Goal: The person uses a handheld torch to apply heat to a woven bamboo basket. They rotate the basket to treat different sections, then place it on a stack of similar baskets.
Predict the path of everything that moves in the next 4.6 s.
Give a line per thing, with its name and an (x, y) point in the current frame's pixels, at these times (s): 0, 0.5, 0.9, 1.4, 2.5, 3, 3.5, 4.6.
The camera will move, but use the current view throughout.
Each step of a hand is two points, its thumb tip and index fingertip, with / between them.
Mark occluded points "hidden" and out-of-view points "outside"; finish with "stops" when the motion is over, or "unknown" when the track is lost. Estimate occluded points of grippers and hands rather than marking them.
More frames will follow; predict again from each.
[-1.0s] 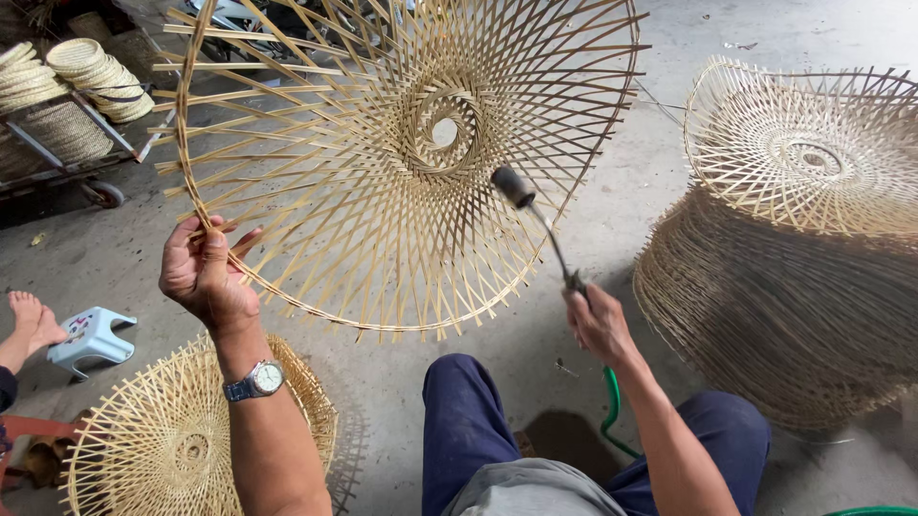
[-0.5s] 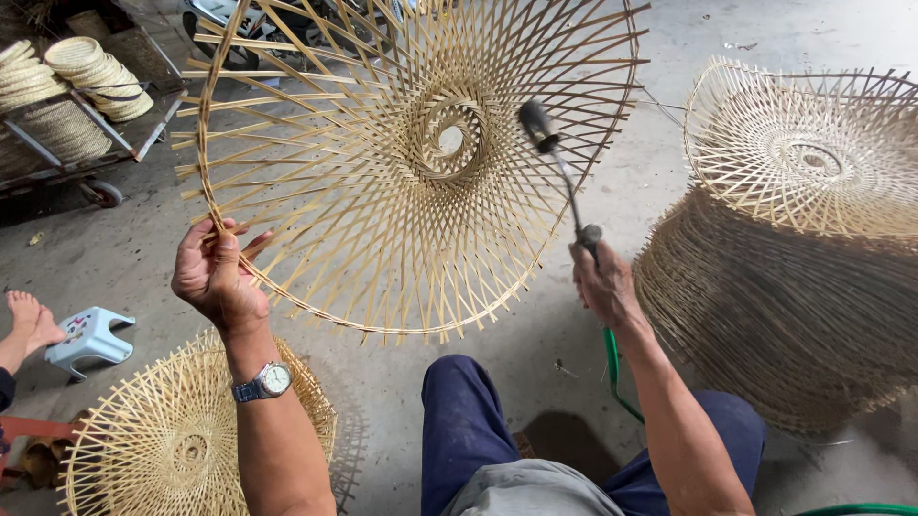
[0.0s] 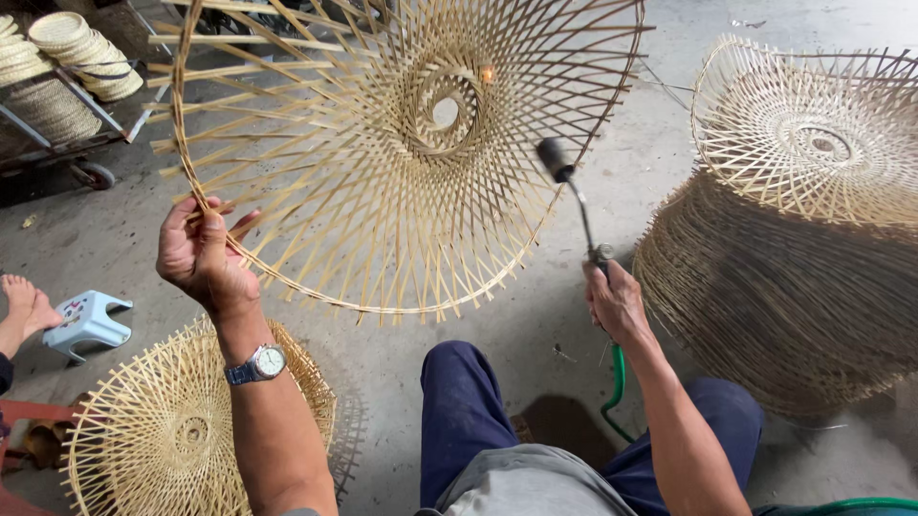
round woven bamboo basket: (442, 118) (446, 114) (449, 113) (451, 111) (464, 113) (465, 123) (463, 131) (484, 145)
handheld gas torch with green hose: (584, 215) (618, 162) (615, 218) (642, 200) (548, 219) (546, 190) (540, 206) (509, 199)
left hand: (213, 212)/(200, 198) (217, 207)/(203, 192) (221, 205)/(209, 189) (223, 203)/(210, 191) (239, 203)/(226, 186) (246, 208)/(234, 191) (246, 209)/(238, 193) (276, 215)/(272, 201)
right hand: (587, 266)/(592, 289) (623, 221)/(629, 242) (625, 268)/(628, 286) (648, 247)/(648, 263) (565, 284)/(575, 308) (557, 262)/(563, 281) (564, 264)/(564, 282) (534, 276)/(543, 292)

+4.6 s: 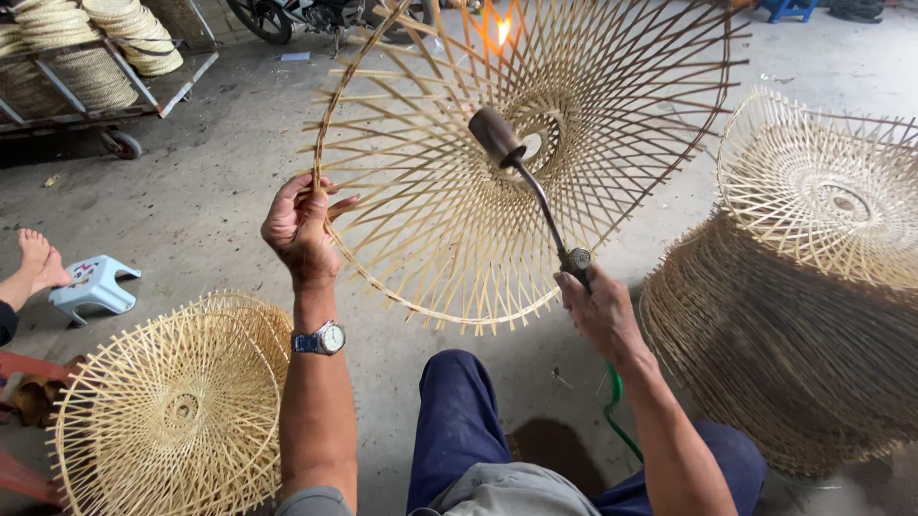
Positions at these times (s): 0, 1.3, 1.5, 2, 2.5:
round woven bamboo basket: (528, 148) (468, 126) (461, 128) (439, 151) (382, 172)
handheld gas torch with green hose: (544, 204) (588, 241) (557, 224) (441, 225) (456, 250)
left hand: (318, 189)/(317, 175) (237, 188)/(226, 171) (235, 193)/(230, 177) (243, 220)/(236, 204) (207, 263)/(199, 250)
right hand: (559, 280)/(565, 297) (602, 290)/(607, 316) (577, 282)/(583, 304) (495, 272)/(499, 278) (484, 297)/(500, 312)

